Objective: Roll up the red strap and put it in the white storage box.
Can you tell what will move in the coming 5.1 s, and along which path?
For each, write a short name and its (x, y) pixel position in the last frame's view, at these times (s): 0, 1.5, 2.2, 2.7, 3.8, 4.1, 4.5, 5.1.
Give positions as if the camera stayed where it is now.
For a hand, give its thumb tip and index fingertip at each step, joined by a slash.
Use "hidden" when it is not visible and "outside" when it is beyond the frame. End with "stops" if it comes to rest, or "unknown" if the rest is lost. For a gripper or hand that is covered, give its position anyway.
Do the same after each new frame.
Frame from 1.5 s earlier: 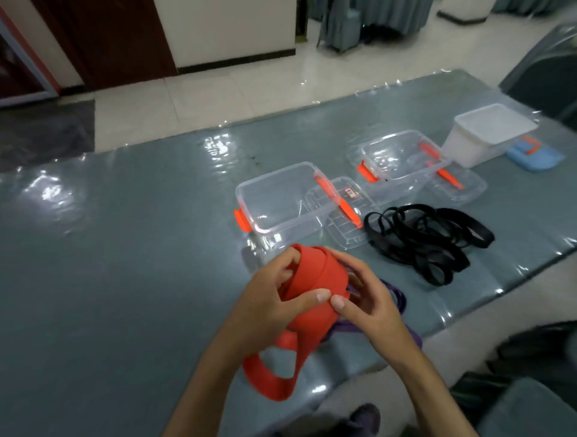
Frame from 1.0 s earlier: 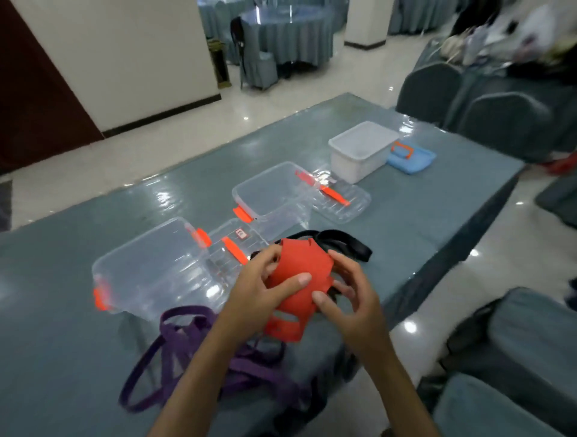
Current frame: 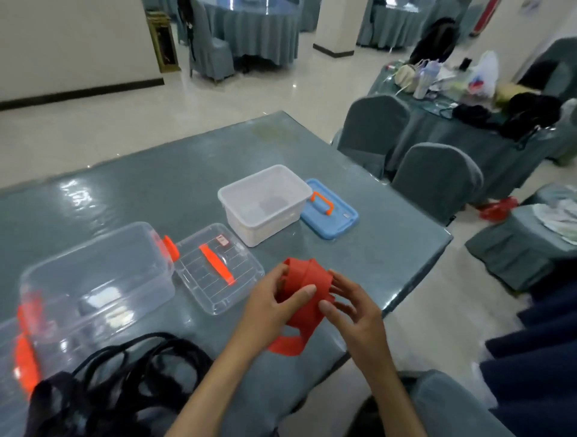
red strap: (303, 297) (306, 268) (302, 270) (333, 242) (364, 197) (372, 183) (355, 187) (352, 188)
left hand: (312, 286)/(306, 274) (293, 277)/(290, 269) (299, 292)/(289, 284) (322, 213)/(323, 216) (370, 194)/(356, 176) (380, 179)/(370, 164) (360, 182)/(359, 168) (363, 181)/(348, 166)
right hand: (321, 301)/(329, 270) (323, 270)/(322, 265) (332, 268)/(323, 262) (324, 230)/(319, 213) (361, 179)/(360, 174) (373, 168)/(379, 175) (351, 176)/(360, 184) (350, 179)/(361, 180)

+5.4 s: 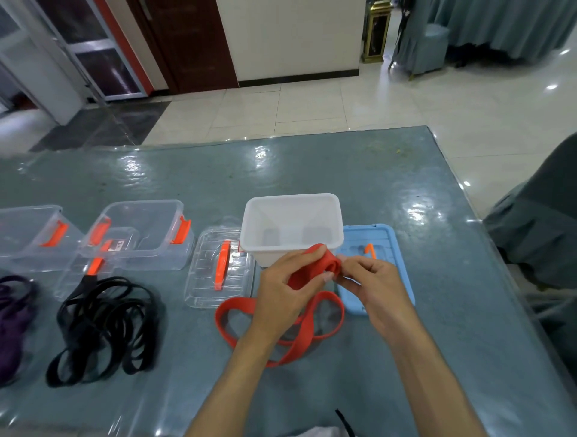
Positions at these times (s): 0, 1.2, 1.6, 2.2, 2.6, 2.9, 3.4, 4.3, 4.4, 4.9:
red strap: (311, 273) (309, 246) (309, 246) (319, 243) (324, 241) (327, 235) (321, 203) (277, 59) (276, 84) (297, 131)
left hand: (327, 273)/(319, 245) (325, 246)/(314, 214) (318, 240)/(322, 227) (330, 248)/(316, 219) (332, 251)/(326, 219) (322, 243)/(325, 210) (320, 211)/(317, 173) (253, 51)/(250, 20) (257, 55)/(253, 49) (280, 135)/(274, 125)
right hand: (340, 260)/(332, 267) (333, 241)/(334, 224) (320, 249)/(329, 248) (343, 253)/(341, 220) (350, 234)/(346, 218) (340, 242)/(351, 204) (333, 210)/(345, 186) (289, 66)/(311, 67) (287, 89)/(316, 106) (320, 114)/(329, 115)

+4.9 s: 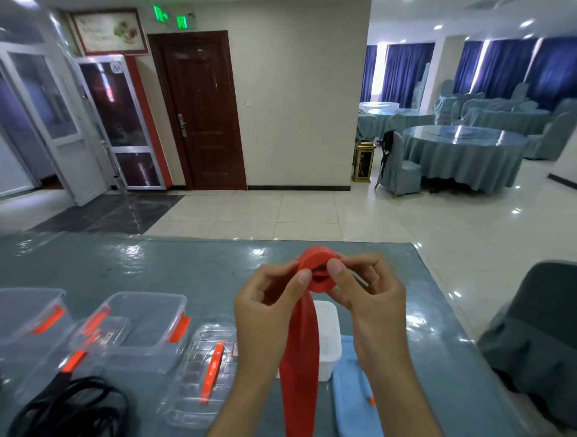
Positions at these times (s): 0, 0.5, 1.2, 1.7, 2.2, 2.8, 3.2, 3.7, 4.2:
red strap: (316, 270) (321, 272) (313, 294) (328, 294) (320, 299) (314, 314) (318, 314) (312, 326) (319, 329)
left hand: (304, 272)/(298, 262) (314, 276)/(305, 263) (301, 287)/(295, 277) (314, 301)/(307, 282) (307, 301)/(301, 275) (307, 309)/(294, 288) (319, 323)/(299, 286) (301, 317)/(294, 300) (307, 333)/(302, 297)
right hand: (334, 264)/(339, 262) (337, 270)/(345, 254) (321, 295)/(336, 288) (338, 282)/(347, 272) (334, 295)/(339, 276) (327, 305)/(333, 298) (330, 305)/(336, 294) (331, 320)/(329, 307) (332, 329)/(334, 308)

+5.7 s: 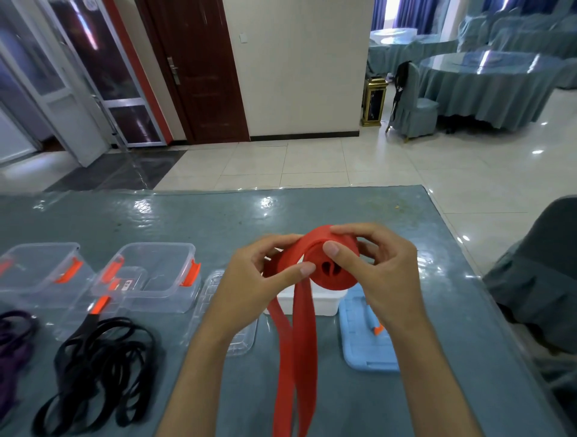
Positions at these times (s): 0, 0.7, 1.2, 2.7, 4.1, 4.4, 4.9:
red strap: (325, 259) (318, 246) (316, 248) (312, 252) (313, 262) (311, 265) (310, 269)
left hand: (312, 261)/(308, 234) (310, 244)/(301, 221) (305, 252)/(300, 215) (297, 252)/(292, 219) (309, 264)/(291, 229) (309, 267)/(291, 234) (301, 261)/(289, 227)
right hand: (325, 241)/(334, 227) (338, 231)/(346, 211) (332, 232)/(336, 220) (328, 244)/(336, 221) (334, 254)/(346, 239) (328, 263)/(328, 235) (324, 267)/(339, 250)

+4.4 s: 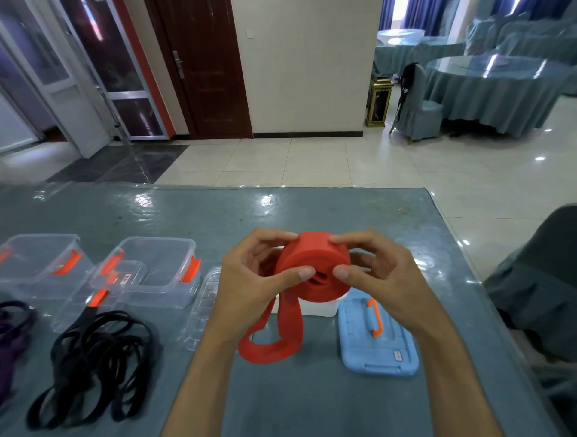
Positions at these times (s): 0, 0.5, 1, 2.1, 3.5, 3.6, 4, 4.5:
red strap: (315, 268) (314, 272) (311, 270) (321, 277) (334, 297) (333, 300) (325, 294) (323, 284)
left hand: (313, 269)/(295, 235) (305, 263)/(293, 228) (299, 255)/(295, 235) (284, 343)/(278, 333) (322, 298)/(317, 258) (322, 304)/(318, 267) (316, 299)/(309, 267) (305, 285)/(301, 249)
right hand: (332, 267)/(333, 238) (328, 271)/(344, 254) (328, 270)/(348, 253) (331, 264)/(336, 238) (331, 292)/(335, 252) (332, 294)/(339, 253) (329, 288)/(342, 265) (337, 279)/(348, 237)

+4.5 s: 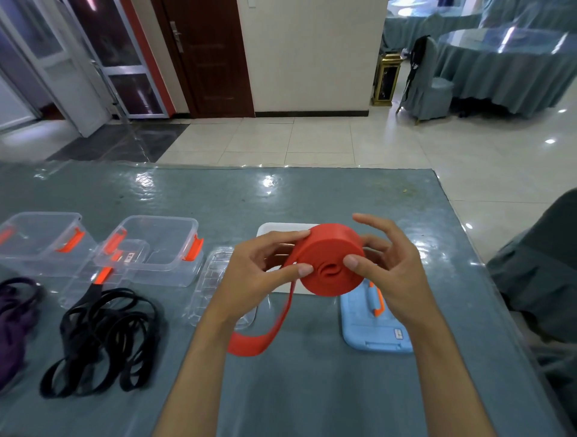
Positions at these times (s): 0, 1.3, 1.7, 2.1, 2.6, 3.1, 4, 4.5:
red strap: (329, 260) (329, 253) (330, 269) (341, 271) (350, 271) (343, 261) (310, 247) (304, 261)
left hand: (311, 262)/(307, 225) (313, 247)/(298, 230) (316, 254)/(305, 238) (320, 263)/(304, 245) (326, 269)/(311, 249) (322, 269)/(307, 262) (299, 240)/(292, 239) (297, 256)/(291, 257)
right hand: (344, 256)/(356, 214) (348, 249)/(361, 216) (344, 257)/(355, 242) (351, 257)/(367, 247) (354, 256)/(367, 242) (357, 249)/(369, 244) (317, 249)/(323, 245) (308, 264)/(309, 265)

